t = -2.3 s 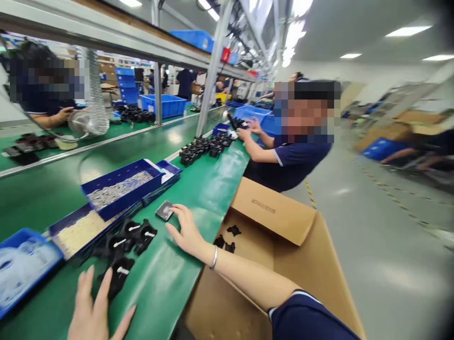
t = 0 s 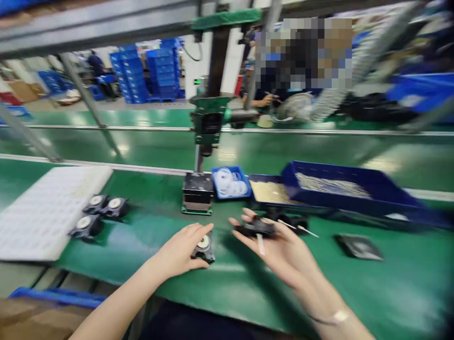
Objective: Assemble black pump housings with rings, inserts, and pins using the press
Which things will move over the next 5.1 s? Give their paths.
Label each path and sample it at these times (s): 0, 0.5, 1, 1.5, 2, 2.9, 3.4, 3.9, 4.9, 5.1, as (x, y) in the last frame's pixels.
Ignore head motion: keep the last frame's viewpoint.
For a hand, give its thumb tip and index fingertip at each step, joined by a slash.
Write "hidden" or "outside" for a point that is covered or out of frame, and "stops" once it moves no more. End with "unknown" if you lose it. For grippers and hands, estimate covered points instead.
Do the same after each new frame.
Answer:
black pump body with white rotor: (203, 247) (212, 240) (211, 244) (207, 244) (206, 245) (208, 244) (200, 179) (201, 178) (238, 241) (239, 240)
black pump cover with shaft: (256, 229) (233, 218) (215, 224) (216, 237) (217, 239) (211, 236) (202, 168) (204, 167) (237, 233) (238, 234)
press lever with red knob: (261, 57) (261, 57) (261, 57) (261, 57) (261, 57) (261, 57) (301, 55) (250, 147) outside outside
left hand: (207, 268)/(214, 227) (213, 254)/(205, 214) (215, 257)/(204, 213) (216, 258)/(206, 214) (218, 262)/(205, 213) (211, 256)/(211, 225) (204, 187)/(199, 165) (205, 183)/(200, 163) (234, 240)/(236, 228) (234, 242)/(237, 228)
right hand: (273, 222)/(257, 216) (238, 210)/(230, 208) (214, 223)/(211, 216) (212, 241)/(209, 232) (213, 241)/(210, 233) (218, 222)/(219, 196) unknown

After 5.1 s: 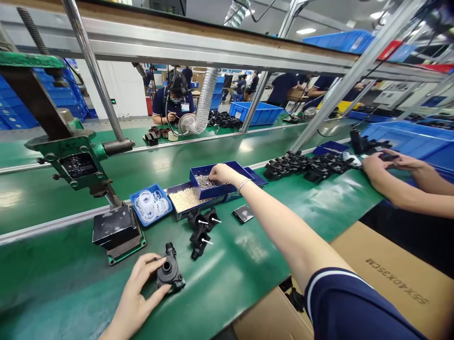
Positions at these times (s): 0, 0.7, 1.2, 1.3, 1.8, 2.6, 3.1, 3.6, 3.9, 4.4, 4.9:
small metal screws: (211, 178) (169, 232) (176, 236) (177, 245) (182, 278) stops
small metal screws: hidden hidden hidden hidden hidden hidden (204, 180) (184, 198) (164, 244) (179, 243) (177, 245)
left hand: (165, 282)/(165, 262) (169, 245)/(163, 237) (146, 254)/(149, 253) (150, 258)/(154, 257) (160, 265)/(162, 254) (154, 275)/(160, 263) (154, 273)/(161, 263) (165, 243)/(160, 226) (171, 250)/(167, 231) (156, 289)/(158, 290) (160, 299)/(165, 288)
right hand: (206, 177)/(208, 177) (169, 231)/(172, 230) (175, 244)/(174, 238) (179, 247)/(178, 243) (184, 276)/(184, 275) (208, 202)/(201, 198) (204, 182)/(207, 183) (184, 199)/(186, 197) (163, 249)/(164, 246) (178, 242)/(187, 243) (178, 244)/(180, 240)

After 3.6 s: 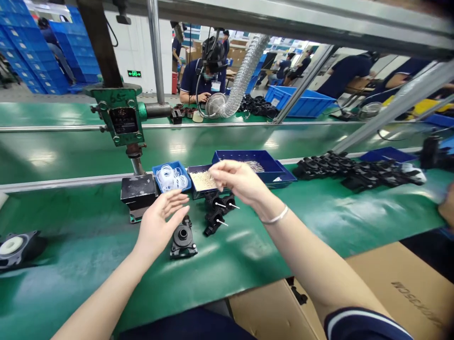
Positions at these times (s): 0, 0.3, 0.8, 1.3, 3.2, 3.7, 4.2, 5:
black pump body with white rotor: (183, 244) (183, 244) (183, 244) (183, 244) (271, 242) hidden hidden hidden
black pump cover with shaft: (182, 234) (182, 234) (182, 234) (182, 234) (276, 233) hidden hidden hidden
black pump body with white rotor: (18, 249) (18, 249) (18, 249) (18, 249) hidden hidden hidden (69, 259)
black pump cover with shaft: (229, 203) (229, 203) (229, 203) (229, 203) (229, 203) (229, 203) (229, 203) (240, 214)
small metal screws: (210, 172) (186, 209) (197, 212) (194, 215) hidden hidden hidden hidden
left hand: (186, 209)/(182, 194) (192, 216)/(189, 200) (171, 247)/(173, 247) (173, 256)/(179, 248) unknown
right hand: (211, 172)/(211, 172) (186, 212)/(185, 212) (198, 211)/(205, 215) (196, 214)/(197, 212) (264, 240)/(279, 226) (327, 187)/(339, 184) (250, 201)/(246, 190) (247, 200)/(232, 203)

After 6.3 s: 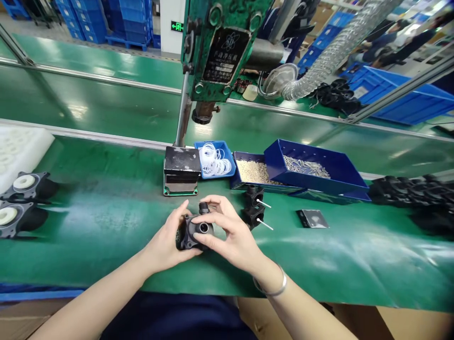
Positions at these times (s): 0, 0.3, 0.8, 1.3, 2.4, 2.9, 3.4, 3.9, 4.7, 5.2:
black pump body with white rotor: (190, 235) (190, 236) (188, 237) (188, 242) hidden hidden (185, 225) (195, 232) (219, 232) (222, 235)
black pump cover with shaft: (203, 227) (201, 229) (202, 231) (199, 232) hidden hidden (188, 204) (197, 221) (220, 222) (224, 224)
left hand: (198, 251)/(187, 202) (201, 252)/(189, 204) (201, 255)/(188, 205) (199, 259)/(198, 223) unknown

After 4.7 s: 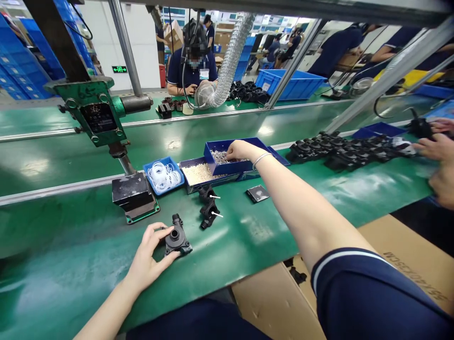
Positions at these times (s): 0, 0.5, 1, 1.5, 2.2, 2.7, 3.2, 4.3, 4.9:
small metal screws: hidden (230, 145) (179, 208) (171, 219) (181, 212) (181, 221) (183, 223) hidden hidden
left hand: (173, 250)/(173, 230) (163, 229)/(160, 206) (181, 209)/(176, 212) (169, 216)/(165, 217) (151, 215)/(153, 211) (167, 249)/(167, 250) (167, 261)/(169, 253) (168, 250)/(167, 220) (169, 250)/(166, 219)
right hand: (226, 160)/(229, 160) (224, 144)/(230, 149) (180, 210)/(178, 216) (174, 219)/(174, 220) (181, 214)/(180, 213) (185, 221)/(184, 224) (191, 222)/(184, 216) (185, 257)/(179, 212) (211, 167)/(210, 155)

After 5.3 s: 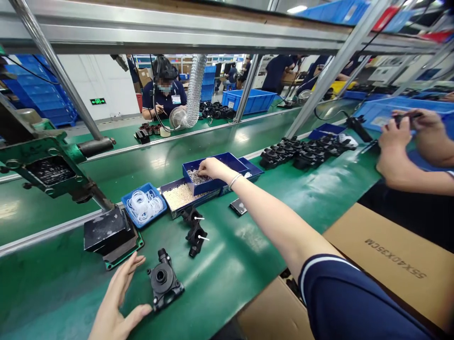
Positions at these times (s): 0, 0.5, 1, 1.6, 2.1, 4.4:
small metal screws: (199, 172) (190, 179) (161, 244) (179, 251) (175, 276) hidden
left hand: (145, 296)/(135, 256) (143, 259)/(139, 238) (142, 265)/(144, 267) (145, 278)/(147, 278) (146, 279)/(149, 278) unknown
right hand: (200, 175)/(200, 175) (189, 178)/(190, 181) (165, 256)/(160, 249) (183, 249)/(181, 256) (188, 281)/(172, 275) unknown

